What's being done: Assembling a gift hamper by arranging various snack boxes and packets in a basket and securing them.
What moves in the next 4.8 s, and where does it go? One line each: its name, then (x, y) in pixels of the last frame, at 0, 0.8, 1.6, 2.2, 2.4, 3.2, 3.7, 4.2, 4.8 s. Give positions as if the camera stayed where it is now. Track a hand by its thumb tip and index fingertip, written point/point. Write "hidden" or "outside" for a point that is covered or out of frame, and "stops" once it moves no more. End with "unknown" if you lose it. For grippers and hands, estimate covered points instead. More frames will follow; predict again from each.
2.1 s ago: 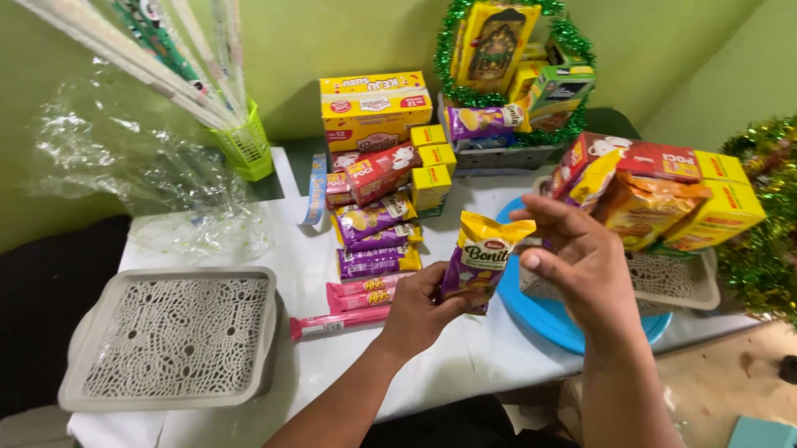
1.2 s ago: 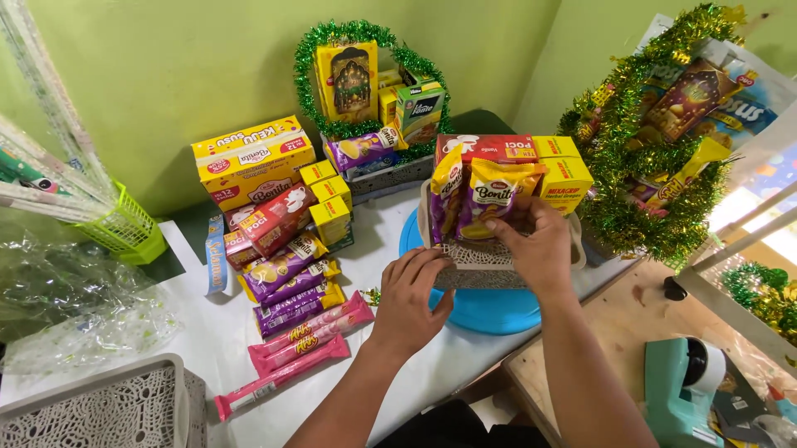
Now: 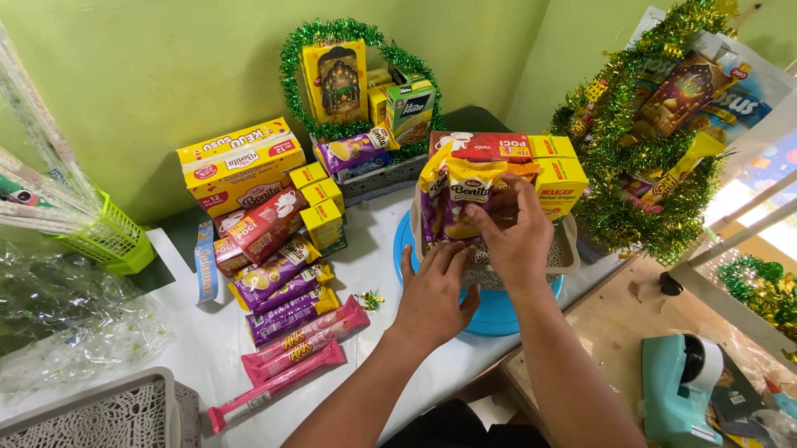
purple and yellow Bonita snack packet: (471, 195) (475, 197) (476, 196) (471, 196) (473, 198) (437, 199) (446, 199) (441, 196) (445, 190)
left hand: (474, 287)/(472, 251) (466, 278)/(469, 247) (454, 272)/(452, 239) (454, 275)/(453, 239) (450, 269)/(445, 236) (426, 228)/(413, 222) (434, 223)/(417, 217) (440, 214)/(421, 196) (444, 210)/(400, 182)
right hand: (473, 202)/(506, 175) (486, 203)/(511, 177) (491, 205)/(515, 181) (489, 204)/(506, 182) (490, 205)/(502, 180) (462, 237)/(459, 217) (461, 245)/(453, 223) (459, 251)/(454, 231) (456, 251)/(450, 231)

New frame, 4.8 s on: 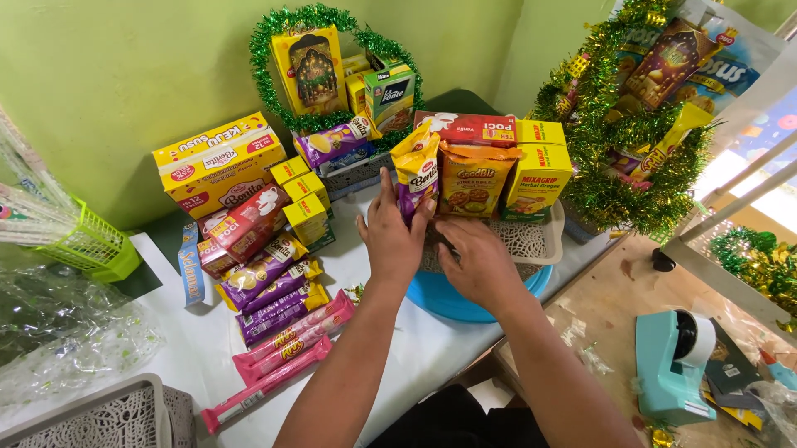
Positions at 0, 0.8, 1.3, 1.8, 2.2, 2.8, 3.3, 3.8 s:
purple and yellow Bonita snack packet: (417, 180) (418, 155) stops
beige lattice basket with snack boxes: (498, 236) (498, 236) (467, 227) (465, 209) (473, 222) (486, 213) (466, 218) (484, 214)
round blue turntable: (463, 281) (463, 281) (463, 265) (462, 267) (458, 264) (470, 267) stops
left hand: (426, 200)/(380, 173) (385, 275)/(377, 258) (404, 303)/(401, 279) (402, 301)/(404, 280) (403, 302)/(406, 281) (403, 300)/(404, 277) (400, 303)/(404, 276) (397, 304)/(403, 271)
right hand: (441, 241)/(434, 221) (526, 316)/(530, 292) (435, 381)/(445, 330) (463, 358)/(465, 324) (537, 325)/(549, 292) (521, 333)/(534, 291) (503, 345)/(499, 320) (513, 334)/(527, 290)

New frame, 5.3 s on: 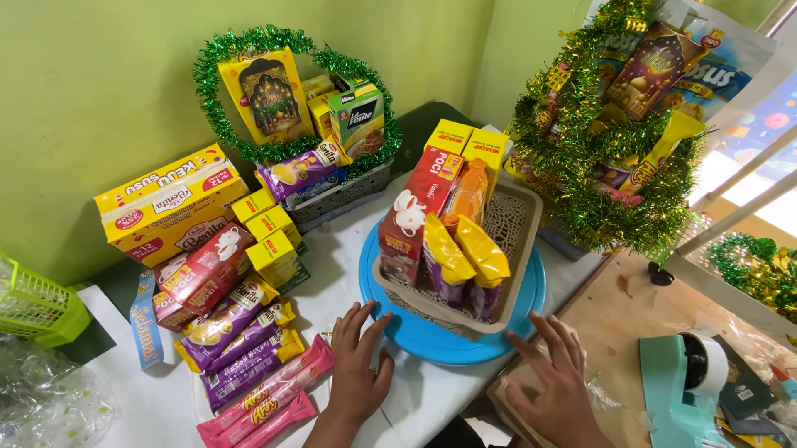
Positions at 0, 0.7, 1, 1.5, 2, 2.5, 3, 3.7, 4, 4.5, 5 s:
left hand: (384, 352)/(391, 317) (381, 354)/(382, 310) (378, 354)/(390, 315) (385, 359)/(384, 309) (383, 359)/(390, 316) (382, 357)/(388, 314) (380, 356)/(382, 312) (379, 355)/(380, 312) (379, 354)/(380, 311) (378, 355)/(384, 313) (377, 353)/(372, 317)
right hand: (507, 380)/(509, 337) (514, 380)/(521, 327) (502, 391)/(493, 352) (491, 406)/(486, 365) (515, 374)/(513, 348) (491, 400)/(482, 359) (525, 367)/(534, 326) (523, 368)/(531, 328) (522, 366)/(529, 326) (505, 380)/(501, 346) (544, 366)/(542, 338)

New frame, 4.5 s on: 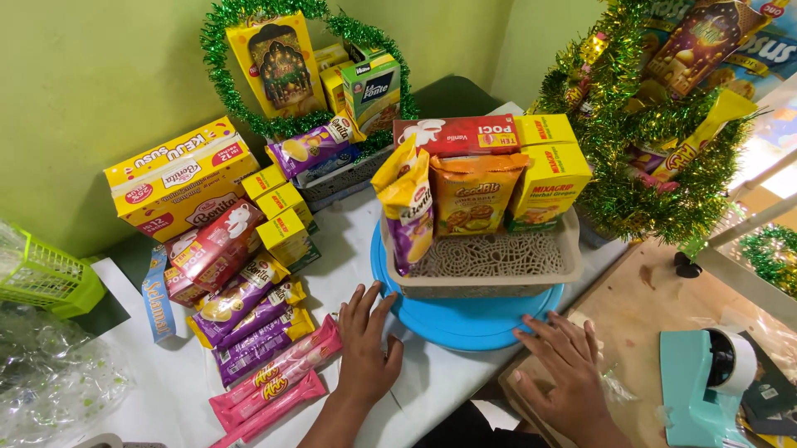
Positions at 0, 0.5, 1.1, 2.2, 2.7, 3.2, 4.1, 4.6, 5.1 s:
strip of clear adhesive tape: hidden hidden hidden hidden outside outside outside outside (511, 341)
left hand: (388, 338)/(395, 297) (388, 336)/(383, 301) (621, 436)/(642, 408) outside/(740, 410) outside/(764, 441) outside outside outside/(757, 411) (526, 350)/(503, 306)
right hand: (518, 369)/(516, 335) (561, 358)/(561, 329) (778, 426)/(752, 419) (747, 430)/(748, 438) outside outside outside outside (562, 417)/(574, 329)

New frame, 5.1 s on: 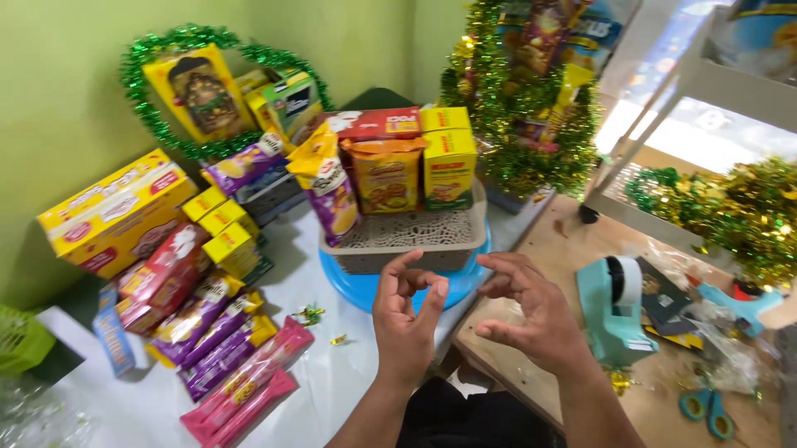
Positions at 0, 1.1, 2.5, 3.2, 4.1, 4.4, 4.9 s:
purple and yellow Bonita snack packet: (329, 190) (335, 182) (335, 173) (339, 172) (391, 110) stops
strip of clear adhesive tape: (430, 281) (353, 204) hidden hidden hidden hidden hidden
left hand: (441, 284)/(421, 255) (325, 199)/(310, 183) (347, 181)/(303, 149) (354, 184)/(316, 161) (315, 279)/(305, 256) (323, 280)/(311, 260) (324, 278)/(314, 258)
right hand: (477, 330)/(479, 263) (365, 193)/(368, 196) (379, 186)/(383, 202) (377, 181)/(382, 206) (472, 283)/(480, 249) (413, 369)/(421, 314) (370, 400)/(363, 369)

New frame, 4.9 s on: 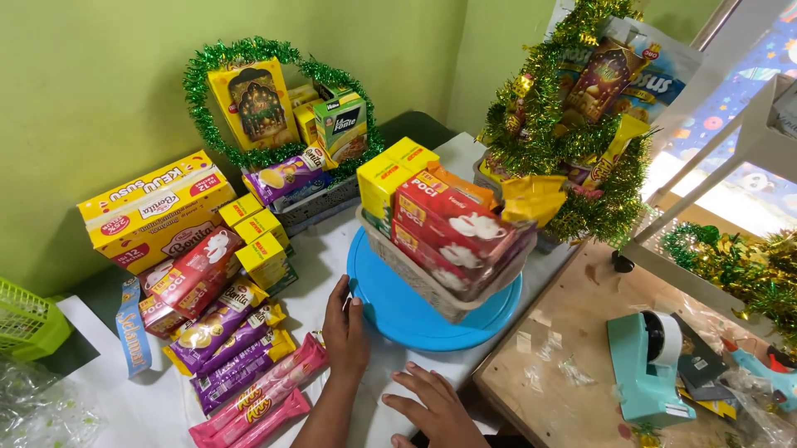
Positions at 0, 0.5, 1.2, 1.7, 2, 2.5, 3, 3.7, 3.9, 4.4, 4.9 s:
beige lattice basket with snack boxes: (442, 255) (446, 255) (440, 233) (452, 229) (448, 246) (439, 234) (440, 233) (449, 240) (453, 241) (450, 236) (446, 252)
round blue turntable: (433, 294) (436, 302) (440, 290) (443, 277) (443, 294) (444, 283) (445, 284) (440, 291) (438, 290) (442, 286) (440, 296)
left hand: (354, 300)/(344, 277) (358, 302)/(349, 280) (361, 301)/(346, 278) (359, 300)/(349, 278) (360, 299)/(350, 278) (364, 300)/(358, 280) stops
right hand: (391, 435)/(385, 400) (436, 391)/(434, 384) (493, 342)/(502, 294) (511, 351)/(504, 350) (509, 331)/(509, 308) (480, 363)/(475, 332) (489, 344)/(489, 311) (498, 341)/(508, 302) (499, 341)/(507, 298) (499, 352)/(491, 336) (486, 356)/(483, 314)

